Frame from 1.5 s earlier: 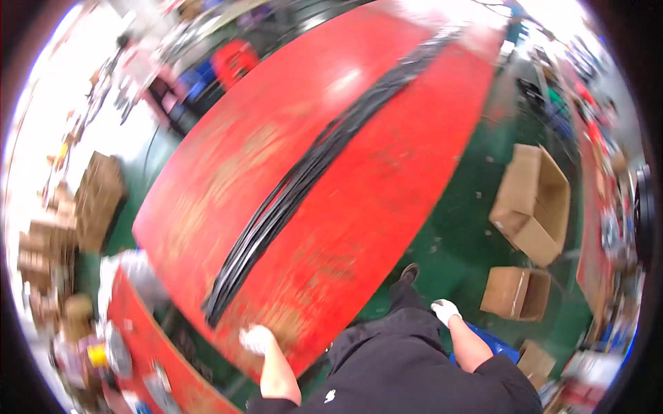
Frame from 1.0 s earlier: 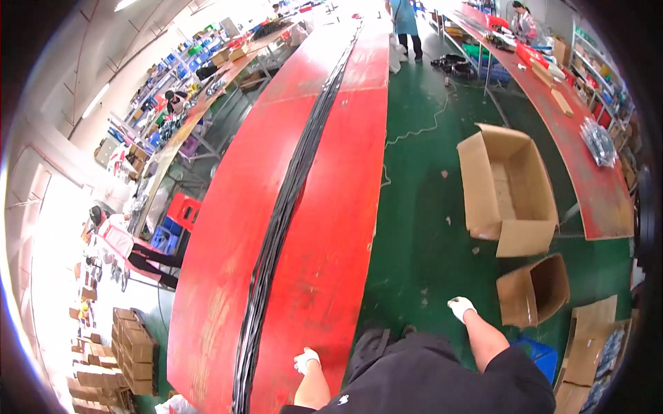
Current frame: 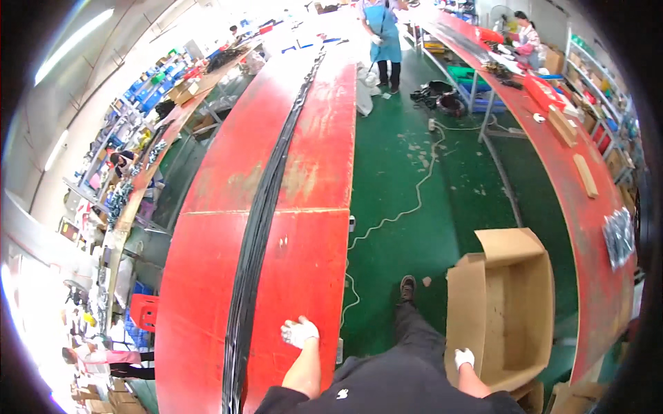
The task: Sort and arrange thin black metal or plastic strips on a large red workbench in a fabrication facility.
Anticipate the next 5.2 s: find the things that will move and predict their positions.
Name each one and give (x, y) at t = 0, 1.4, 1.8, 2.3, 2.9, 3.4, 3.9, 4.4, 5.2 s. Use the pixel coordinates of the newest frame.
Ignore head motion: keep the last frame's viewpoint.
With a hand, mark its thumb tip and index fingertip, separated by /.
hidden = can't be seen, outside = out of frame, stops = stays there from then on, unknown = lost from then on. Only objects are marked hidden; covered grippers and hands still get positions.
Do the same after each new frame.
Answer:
long thin black strip: hidden outside outside (350, 2) outside outside (363, 22) (337, 56) (314, 261)
left hand: (300, 318)/(289, 324) (331, 112)/(322, 118) (327, 104)/(320, 111) (330, 78)/(322, 78) (365, 45)/(369, 49) (356, 44)/(361, 49) (363, 70)/(367, 76) (345, 111)/(349, 116) (341, 323)/(349, 324)
right hand: (455, 350)/(459, 349) (419, 119)/(423, 126) (396, 69)/(398, 72) (373, 38)/(375, 42) (355, 33)/(354, 36) (346, 43)/(344, 47) (326, 38)/(324, 43) (306, 90)/(303, 97) (256, 186)/(259, 199)

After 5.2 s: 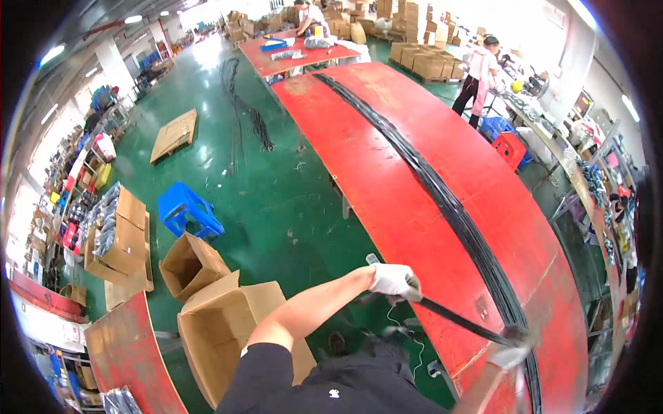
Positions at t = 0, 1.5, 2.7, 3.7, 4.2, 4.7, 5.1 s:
bundle of long black strips: (456, 215) (456, 215) (456, 215) (456, 215) (346, 89) stops
long thin black strip: (482, 331) (285, 48) (287, 46) (285, 42) (302, 75) (303, 86) (303, 86)
left hand: (418, 300)/(410, 302) (295, 108)/(296, 112) (287, 88)/(285, 89) (287, 89)/(286, 89) (285, 93)/(283, 93) stops
right hand: (531, 336)/(524, 330) (300, 110)/(300, 119) (297, 100)/(298, 105) (295, 99)/(296, 104) (335, 92)/(340, 93) (343, 90)/(347, 93) (343, 90)/(350, 91)

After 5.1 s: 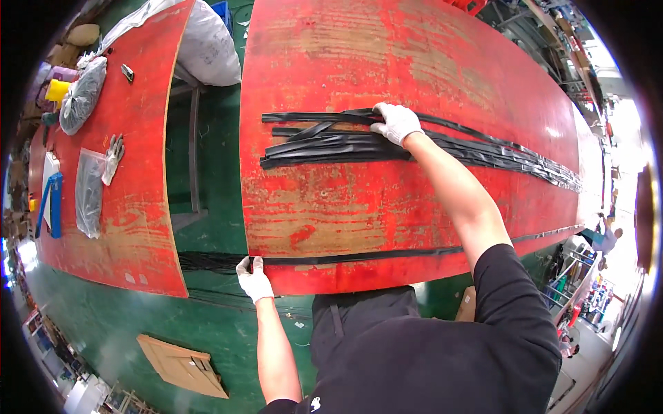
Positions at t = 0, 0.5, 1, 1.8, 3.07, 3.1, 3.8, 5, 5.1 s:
right hand: (373, 125)/(378, 112) (364, 150)/(368, 136) (366, 142)/(364, 130) (366, 139)/(365, 128) (362, 150)/(363, 144) (362, 147)/(363, 142) (359, 131)/(363, 120) (359, 138)/(359, 134) (361, 132)/(360, 128)

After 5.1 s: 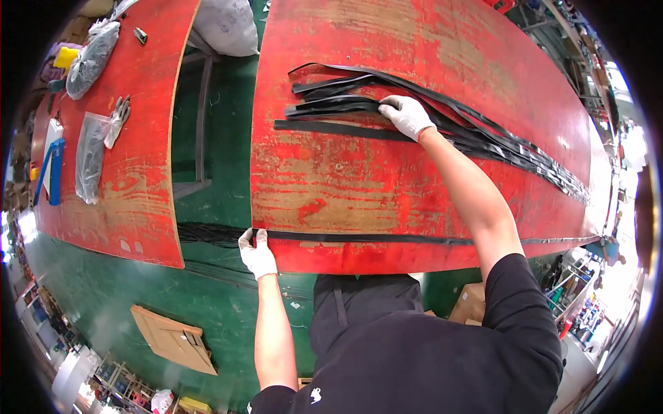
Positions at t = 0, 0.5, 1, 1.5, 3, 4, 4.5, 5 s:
bundle of long black strips: (451, 122) (516, 156) (516, 156) (516, 156) (482, 142) (459, 140) (455, 139) (450, 141)
long thin black strip: (404, 238) (412, 240) (472, 229) (520, 176) (490, 168) stops
left hand: (262, 230)/(252, 229) (253, 221)/(246, 222) (229, 160)/(226, 162) (231, 118)/(228, 120) (335, 101)/(334, 89) (403, 125)/(401, 121) (396, 130)/(394, 126) (394, 153)/(395, 146)
right hand: (382, 108)/(380, 104) (370, 165)/(372, 161) (402, 215)/(405, 210) (446, 158)/(453, 142) (430, 198)/(442, 188) (435, 165)/(442, 153) (428, 162)/(440, 147) (436, 162)/(445, 147)

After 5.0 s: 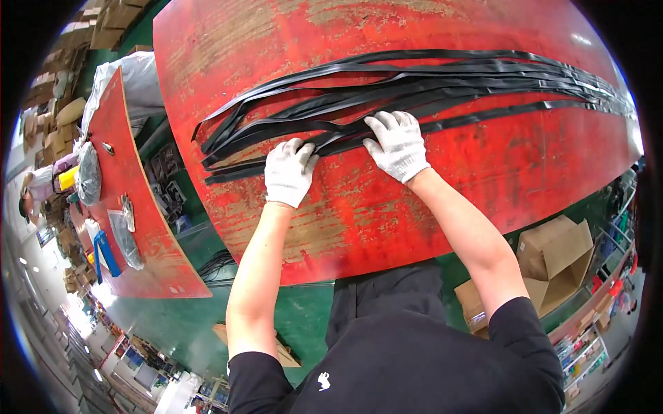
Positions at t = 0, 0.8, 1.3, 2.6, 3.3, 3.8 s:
bundle of long black strips: (404, 95) (404, 93) (415, 94) (423, 94) (500, 0) (500, 0)
left hand: (314, 156)/(311, 148) (337, 143)/(332, 118) (317, 139)/(317, 133) (318, 89)/(304, 71) (327, 157)/(320, 132) (340, 134)/(331, 119)
right hand: (370, 141)/(371, 119) (369, 130)/(367, 118) (364, 117)/(359, 108) (391, 197)/(389, 176) (412, 185)/(421, 167) (476, 285)/(483, 282)

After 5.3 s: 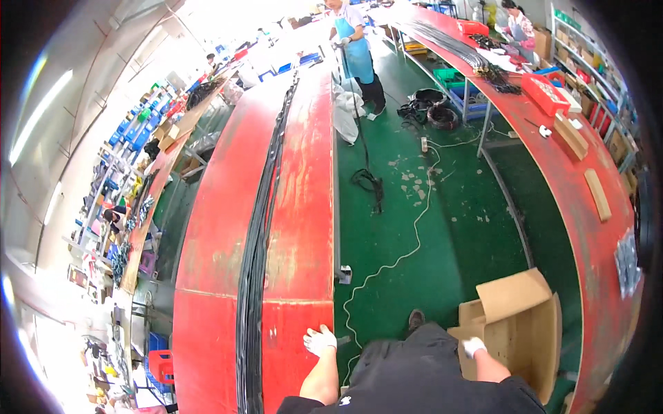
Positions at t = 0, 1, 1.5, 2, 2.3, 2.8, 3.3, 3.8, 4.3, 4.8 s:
long thin black strip: (365, 166) (365, 166) (365, 71) (358, 72) (355, 88) (343, 125) (338, 269) (278, 388) outside outside
left hand: (321, 326)/(307, 329) (323, 183)/(311, 189) (379, 117)/(373, 125) (374, 89)/(379, 95) (370, 107)/(377, 112) (367, 141)/(373, 148) (343, 292)/(355, 293) outside outside outside
right hand: (461, 342)/(463, 346) (387, 71)/(394, 69) (362, 73)/(362, 78) (342, 52)/(339, 56) (347, 77)/(344, 84) (324, 108)/(321, 121) (318, 226)/(322, 244) (192, 291)/(188, 304) outside outside

